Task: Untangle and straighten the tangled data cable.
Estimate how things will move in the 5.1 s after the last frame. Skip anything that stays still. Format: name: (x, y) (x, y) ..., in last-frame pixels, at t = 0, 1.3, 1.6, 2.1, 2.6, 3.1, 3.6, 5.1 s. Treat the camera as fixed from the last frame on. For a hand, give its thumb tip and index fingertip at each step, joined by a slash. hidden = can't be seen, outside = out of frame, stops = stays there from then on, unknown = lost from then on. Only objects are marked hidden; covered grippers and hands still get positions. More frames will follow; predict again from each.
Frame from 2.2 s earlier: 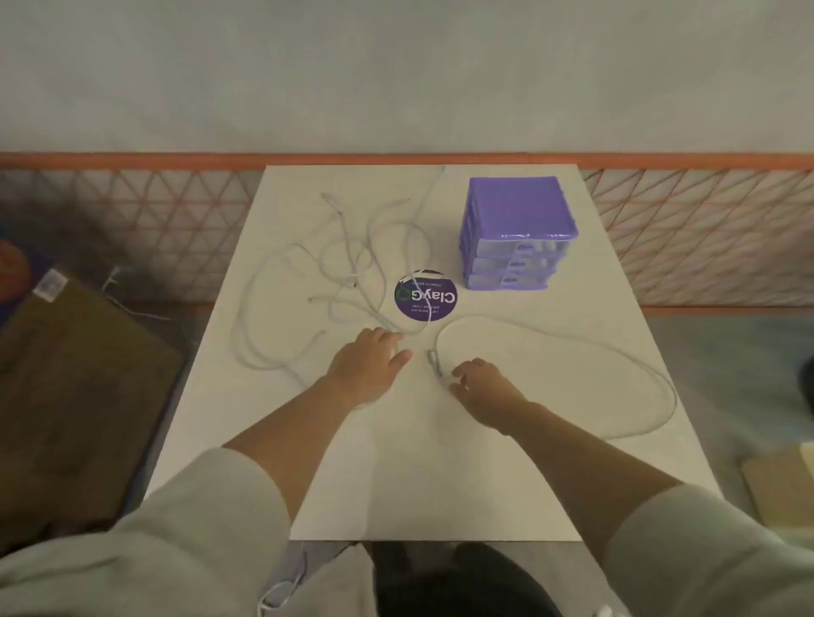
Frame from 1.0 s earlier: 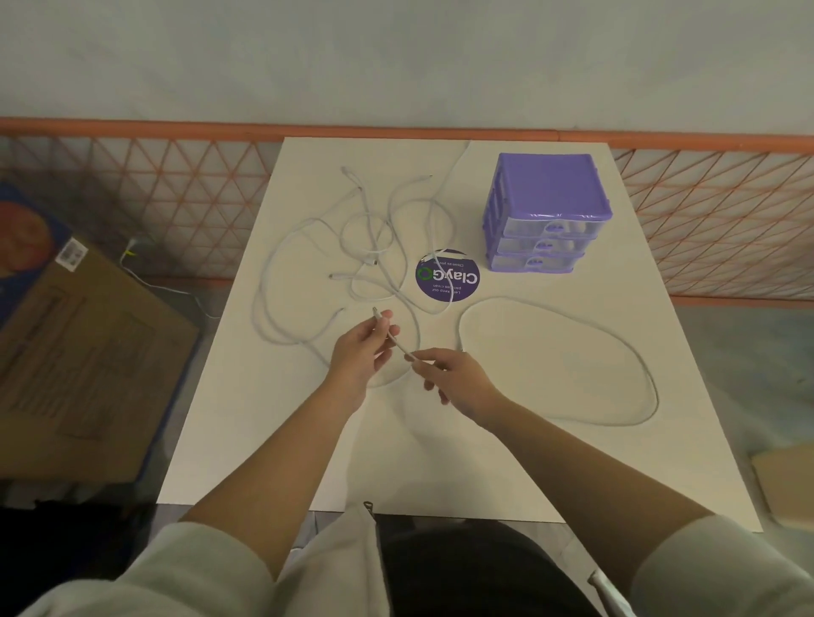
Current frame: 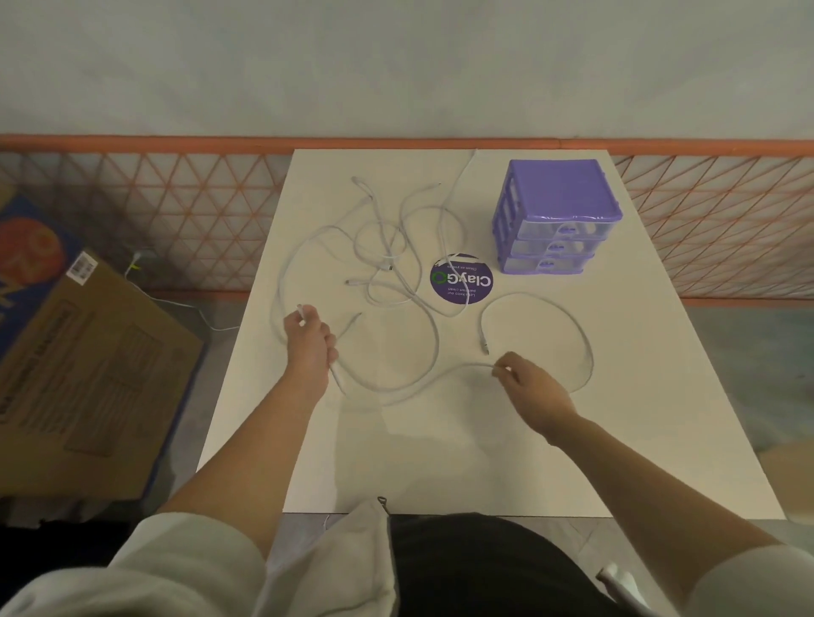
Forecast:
white data cable: (490, 366) (515, 319) (545, 323) (559, 327) (547, 343) (530, 323) (520, 360) (520, 388)
left hand: (308, 306)/(317, 314) (468, 308)/(450, 322) (450, 310)/(432, 328) (458, 314)/(441, 331) (490, 311)/(483, 333) (435, 291)/(451, 310) (305, 355)/(318, 346) (285, 376)/(306, 369)
right hand: (500, 367)/(497, 378) (631, 320)/(649, 336) (672, 328)/(681, 347) (703, 306)/(707, 335) (600, 342)/(585, 347) (542, 319)/(534, 332) (612, 334)/(620, 362) (467, 362)/(478, 368)

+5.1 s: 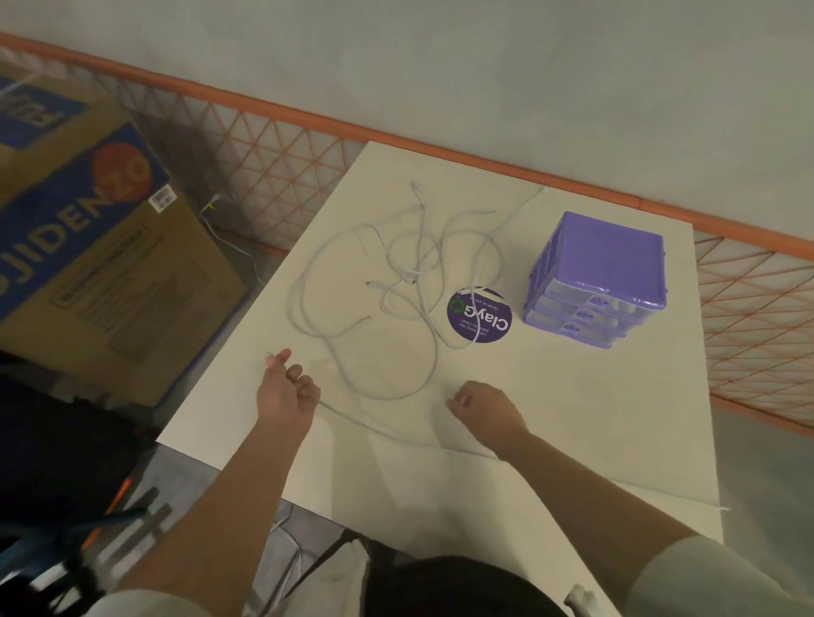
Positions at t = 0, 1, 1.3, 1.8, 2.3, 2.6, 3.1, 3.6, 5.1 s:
white data cable: (471, 453) (452, 433) (475, 440) (491, 445) (487, 447) (457, 440) (456, 443) (443, 357) (456, 367)
white data cable: (337, 235) (334, 238) (339, 234) (339, 236) (343, 236) (342, 236) (343, 236) (419, 319) (481, 340)
left hand: (273, 356)/(293, 356) (285, 330)/(308, 331) (296, 326)/(319, 326) (354, 317)/(375, 321) (329, 302)/(345, 290) (339, 295)/(360, 285) (352, 292)/(358, 279) (322, 298)/(334, 299) (382, 304)/(389, 310)
right hand: (448, 401)/(457, 410) (438, 380)/(446, 391) (459, 306)/(453, 315) (408, 346)/(391, 341) (413, 384)/(401, 396) (396, 373)/(392, 383) (388, 364)/(399, 384) (419, 350)/(467, 365) (468, 360)/(468, 385)

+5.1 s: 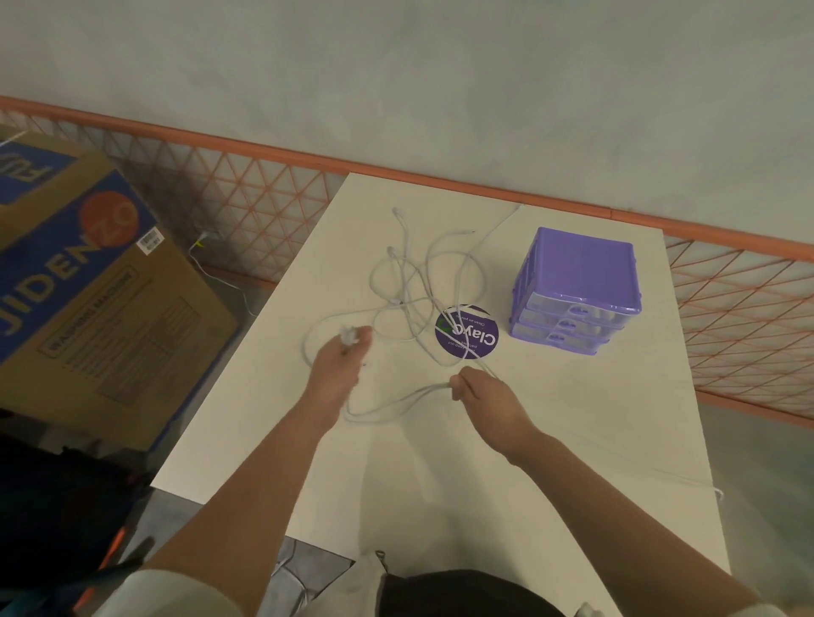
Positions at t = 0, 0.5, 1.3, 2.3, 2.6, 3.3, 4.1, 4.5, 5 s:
white data cable: (445, 385) (432, 375) (459, 400) (466, 398) (475, 401) (489, 403) (431, 357) (475, 376) (500, 383)
white data cable: (471, 356) (435, 363) (459, 369) (437, 339) (456, 322) (474, 338) (427, 355) (469, 372) (498, 381)
left hand: (369, 329)/(376, 334) (419, 373)/(419, 388) (391, 369)/(383, 391) (378, 365)/(378, 387) (372, 361)/(373, 382) (378, 355)/(380, 376) (404, 340)/(399, 362) (376, 334)/(376, 356) (409, 351)/(407, 373)
right hand: (457, 377)/(459, 402) (446, 364)/(436, 388) (497, 370)/(479, 365) (507, 306)/(490, 307) (538, 296)/(521, 283) (577, 340)/(574, 345) (437, 360)/(440, 366) (562, 388)/(582, 433) (653, 399)/(664, 439)

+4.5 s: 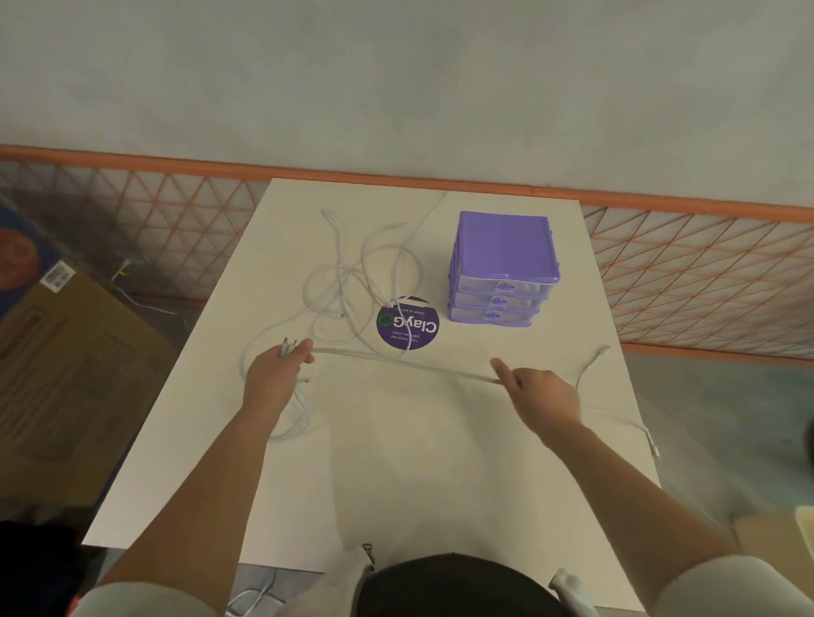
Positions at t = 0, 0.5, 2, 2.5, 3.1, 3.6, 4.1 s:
white data cable: (413, 365) (440, 368) (394, 358) (457, 361) (434, 356) (430, 390) (412, 381)
white data cable: (407, 363) (437, 367) (388, 355) (453, 358) (430, 355) (424, 389) (408, 382)
left hand: (309, 340)/(313, 362) (346, 352)/(347, 374) (342, 338)/(339, 361) (384, 337)/(379, 359) (298, 311)/(314, 331) (192, 371)/(214, 380) (197, 389)/(220, 392)
right hand: (497, 363)/(521, 402) (579, 359)/(593, 394) (409, 356)/(417, 375) (491, 361)/(489, 394) (454, 337)/(468, 364) (493, 370)/(514, 408) (571, 337)/(588, 373)

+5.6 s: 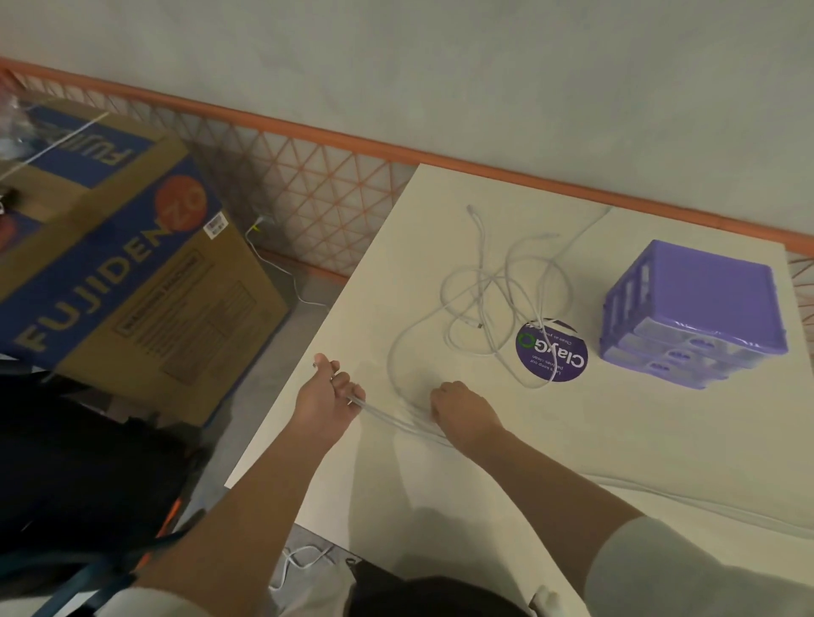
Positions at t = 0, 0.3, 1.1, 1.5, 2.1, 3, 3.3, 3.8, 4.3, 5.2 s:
white data cable: (509, 458) (490, 456) (579, 484) (517, 471) (625, 494) (508, 432) (537, 436) (550, 450) (573, 437) (618, 465)
white data cable: (505, 459) (485, 452) (586, 488) (512, 471) (633, 499) (500, 433) (529, 437) (543, 450) (568, 439) (614, 464)
white data cable: (471, 289) (472, 289) (487, 300) (488, 301) (501, 311) (570, 399) (631, 400) (593, 460) (582, 439) (639, 475)
left hand: (323, 352)/(339, 370) (333, 348)/(352, 357) (379, 340)/(405, 349) (388, 335)/(405, 357) (356, 335)/(378, 357) (333, 358)/(347, 372) (323, 350)/(335, 363) (316, 337)/(339, 346) (552, 402)/(551, 410) (569, 438)/(561, 460)
right hand: (440, 406)/(438, 402) (447, 391)/(446, 389) (400, 367)/(408, 375) (438, 379)/(432, 367) (451, 407)/(446, 405) (526, 426)/(565, 442) (556, 421)/(584, 438) (607, 433)/(609, 468) (590, 428)/(582, 453) (657, 481)/(632, 494)

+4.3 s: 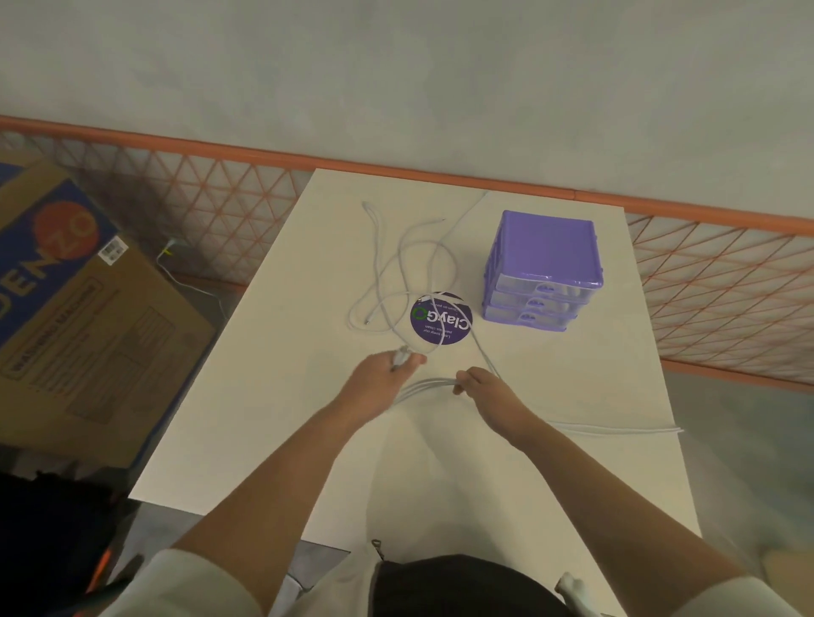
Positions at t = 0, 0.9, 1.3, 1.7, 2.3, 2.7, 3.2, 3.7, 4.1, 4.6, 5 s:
white data cable: (445, 382) (488, 399) (496, 402) (511, 392) (522, 396) (519, 393) (472, 372) (513, 392) (467, 374) (443, 375) (426, 386)
white data cable: (441, 384) (484, 399) (492, 404) (504, 387) (522, 391) (519, 389) (469, 372) (509, 392) (464, 375) (439, 377) (419, 387)
white data cable: (448, 379) (494, 401) (509, 403) (519, 353) (529, 342) (525, 377) (475, 371) (517, 392) (469, 373) (443, 371) (429, 384)
left hand: (420, 353)/(426, 362) (443, 384)/(440, 404) (458, 382)/(448, 405) (445, 366)/(438, 392) (438, 360)/(434, 385) (441, 362)/(436, 386) (455, 355)/(450, 379) (452, 362)/(446, 385) (456, 359)/(449, 383) (378, 317)/(384, 348) (229, 334)/(235, 364)
right hand: (460, 372)/(455, 394) (520, 407)/(503, 422) (542, 404)/(516, 399) (553, 344)/(550, 337) (603, 324)/(602, 326) (587, 377)/(576, 378) (483, 380)/(474, 371) (586, 392)/(587, 422) (479, 368)/(474, 387) (459, 352)/(459, 379) (508, 372)/(516, 406)

